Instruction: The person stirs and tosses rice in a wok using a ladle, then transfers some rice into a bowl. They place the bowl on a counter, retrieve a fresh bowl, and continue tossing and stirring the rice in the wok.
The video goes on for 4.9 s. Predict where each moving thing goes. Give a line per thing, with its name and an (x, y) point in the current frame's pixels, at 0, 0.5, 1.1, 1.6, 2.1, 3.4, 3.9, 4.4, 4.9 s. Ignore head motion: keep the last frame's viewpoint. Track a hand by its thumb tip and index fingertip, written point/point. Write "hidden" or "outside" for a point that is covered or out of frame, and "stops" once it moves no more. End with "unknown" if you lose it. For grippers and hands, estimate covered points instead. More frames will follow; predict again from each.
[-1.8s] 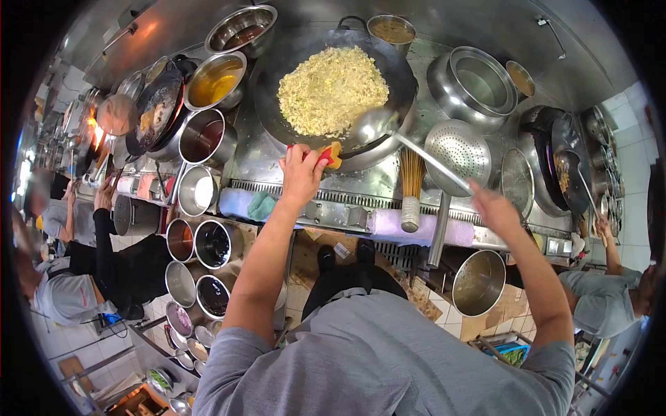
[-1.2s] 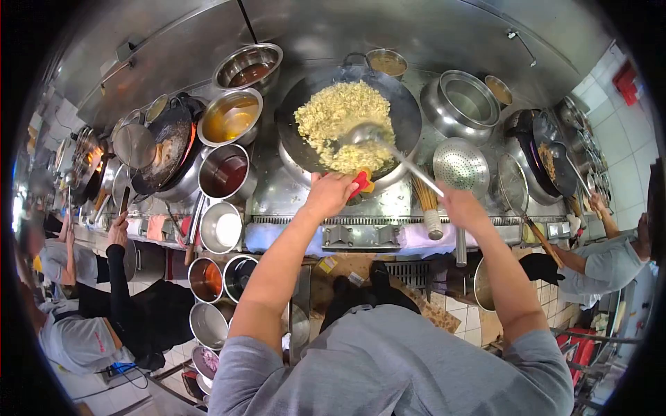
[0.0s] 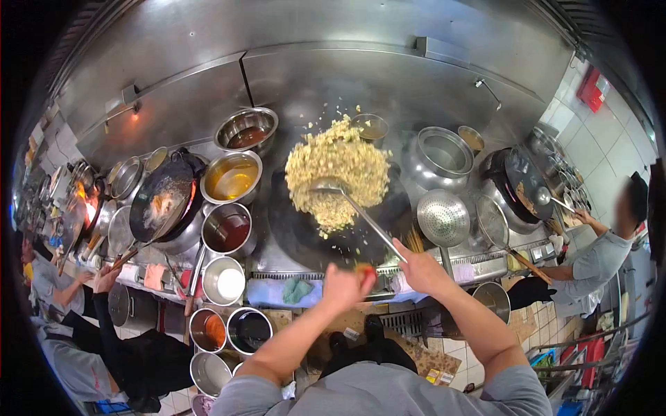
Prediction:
large black wok with fried rice: (339, 213) (339, 192) (338, 185) (338, 182) (339, 181) (341, 210) (337, 182) stops
long steel ladle with wooden grip: (366, 217) (368, 211) (388, 194) (379, 188) (392, 238) (373, 200) (417, 165) (383, 163) (367, 206)
red and yellow cloth: (365, 275) (364, 251) (350, 234) (351, 235) (358, 236) (372, 269) (345, 237) stops
left hand: (372, 275)/(362, 277) (371, 252)/(358, 256) (350, 235)/(343, 231) (349, 234)/(341, 235) (360, 235)/(350, 239) (380, 270)/(366, 273) (371, 299)/(365, 282) (334, 388)/(331, 391) (373, 392)/(372, 393)
right hand: (403, 263)/(396, 238) (409, 244)/(393, 225) (414, 229)/(410, 213) (403, 213)/(405, 209) (436, 293)/(428, 258) (412, 241)/(402, 214) (492, 238)/(466, 208) (421, 177)/(410, 165) (390, 204)/(375, 208)

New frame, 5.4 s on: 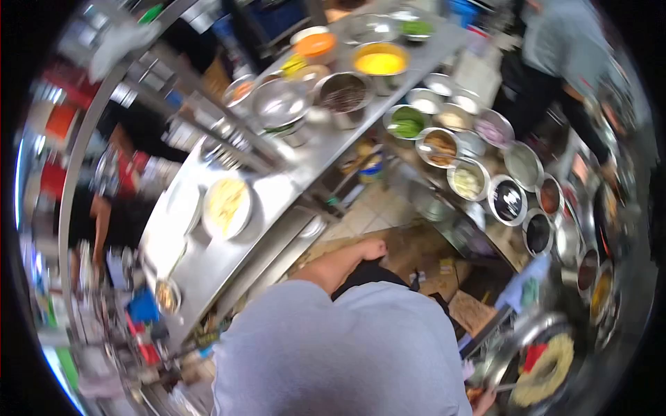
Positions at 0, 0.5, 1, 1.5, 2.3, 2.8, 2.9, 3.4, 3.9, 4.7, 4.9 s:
long steel ladle with wooden grip: (504, 388) (514, 385) (524, 382) (524, 382) outside outside outside outside stops
round white bowl: (227, 207) (227, 207) (259, 226) (456, 242) (573, 389) (584, 382) (586, 380) (570, 395) (565, 399) (574, 395) (576, 395)
left hand: (384, 251)/(383, 250) (252, 224)/(260, 221) (262, 255)/(265, 243) (423, 241)/(433, 226) (583, 385)/(588, 383) (597, 381)/(601, 376) (606, 368)/(608, 362) (590, 381)/(593, 373) (586, 384)/(590, 379) (595, 385)/(598, 378) (595, 386)/(598, 381)
right hand: (494, 381)/(492, 378) (518, 216)/(522, 199) (456, 240)/(458, 224) (514, 368)/(526, 368) (483, 408)/(481, 410) (473, 396)/(475, 399) (474, 403)/(476, 410) outside/(524, 415) outside/(513, 413) outside outside

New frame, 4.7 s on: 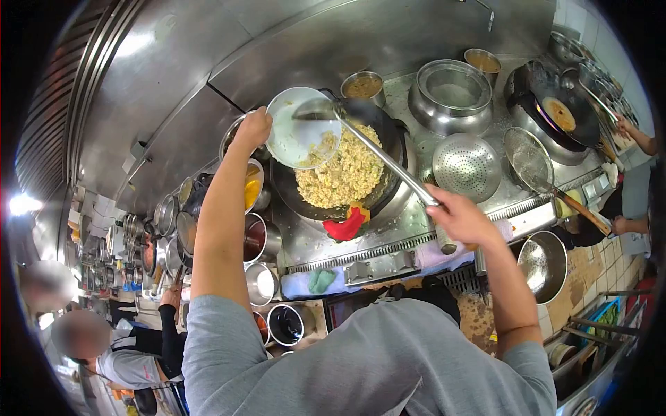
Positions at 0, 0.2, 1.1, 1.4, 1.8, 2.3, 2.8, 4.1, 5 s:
large black wok with fried rice: (336, 159) (336, 159) (336, 159) (336, 159) (336, 159) (336, 159) (336, 159) (343, 157) (343, 174)
long steel ladle with wooden grip: (381, 155) (375, 161) (372, 201) (378, 227) (387, 234) (387, 234) (387, 234) (366, 192) (353, 227)
red and yellow cloth: (347, 225) (347, 225) (347, 225) (347, 225) (347, 225) (347, 225) (347, 225) (357, 219) (372, 230)
round white bowl: (303, 128) (300, 126) (256, 194) (295, 342) outside outside hidden hidden hidden
left hand: (268, 111)/(264, 114) (269, 109)/(263, 109) (239, 221)/(241, 215) (322, 366)/(312, 355) outside outside (366, 330)/(364, 327) (355, 218)/(350, 222) (379, 233)/(370, 241)
right hand: (431, 212)/(424, 188) (418, 213)/(415, 191) (415, 231)/(403, 207) (417, 220)/(398, 205) (299, 223)/(282, 216) (297, 263)/(279, 257) (421, 226)/(404, 211) (410, 211)/(406, 191) (418, 247)/(398, 219)

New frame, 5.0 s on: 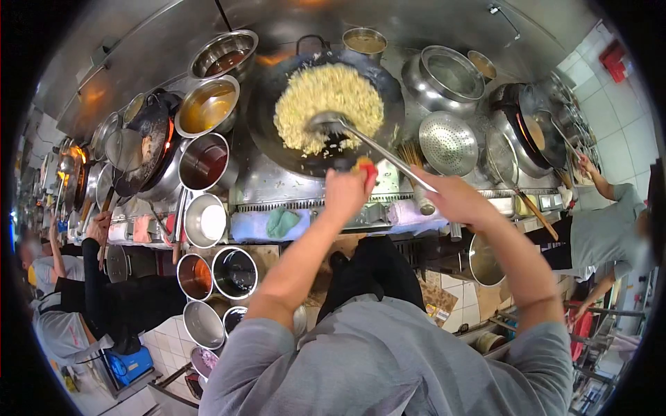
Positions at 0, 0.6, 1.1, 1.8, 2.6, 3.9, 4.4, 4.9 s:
large black wok with fried rice: (327, 114) (328, 112) (326, 101) (327, 98) (326, 115) (331, 99) stops
long steel ladle with wooden grip: (383, 153) (395, 161) (409, 166) (376, 106) (386, 176) (409, 98) (363, 96) (323, 136)
red and yellow cloth: (366, 172) (365, 154) (352, 159) (344, 156) (361, 158) (346, 154) stops
left hand: (374, 175)/(362, 182) (373, 156)/(357, 161) (353, 159)/(341, 160) (341, 157)/(331, 155) (369, 164)/(352, 167) (350, 161)/(339, 163) stops
right hand: (427, 194)/(413, 162) (456, 195)/(433, 164) (461, 215)/(454, 191) (399, 145)/(396, 134) (454, 213)/(438, 180) (513, 201)/(484, 153) (397, 114)/(397, 107) (344, 156)/(340, 147)

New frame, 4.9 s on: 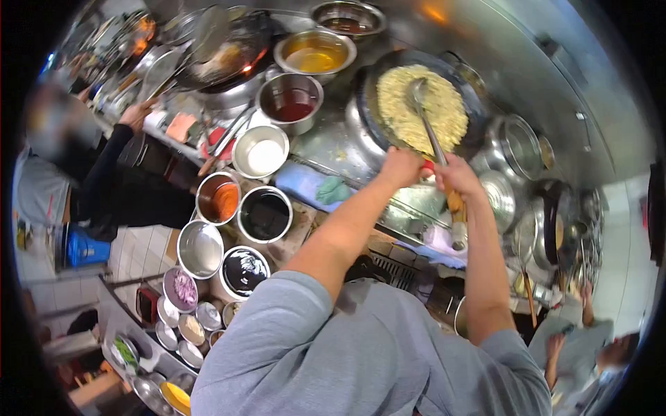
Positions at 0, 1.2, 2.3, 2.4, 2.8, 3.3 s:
large black wok with fried rice: (424, 108) (432, 116) (426, 138) (433, 118) (434, 123) (433, 111)
long steel ladle with wooden grip: (434, 142) (465, 147) (461, 165) (468, 184) (462, 161) (478, 189)
red and yellow cloth: (427, 167) (426, 169) (424, 204) (431, 175) (429, 192) (424, 167)
left hand: (428, 170)/(417, 165) (430, 171)/(416, 166) (429, 212)/(414, 207) (435, 186)/(420, 183) (434, 199)/(420, 195) (425, 167)/(416, 163)
right hand: (433, 167)/(429, 158) (473, 188)/(474, 178) (475, 225)/(477, 196) (483, 245)/(485, 215) (476, 213)/(476, 187) (489, 242)/(496, 225)

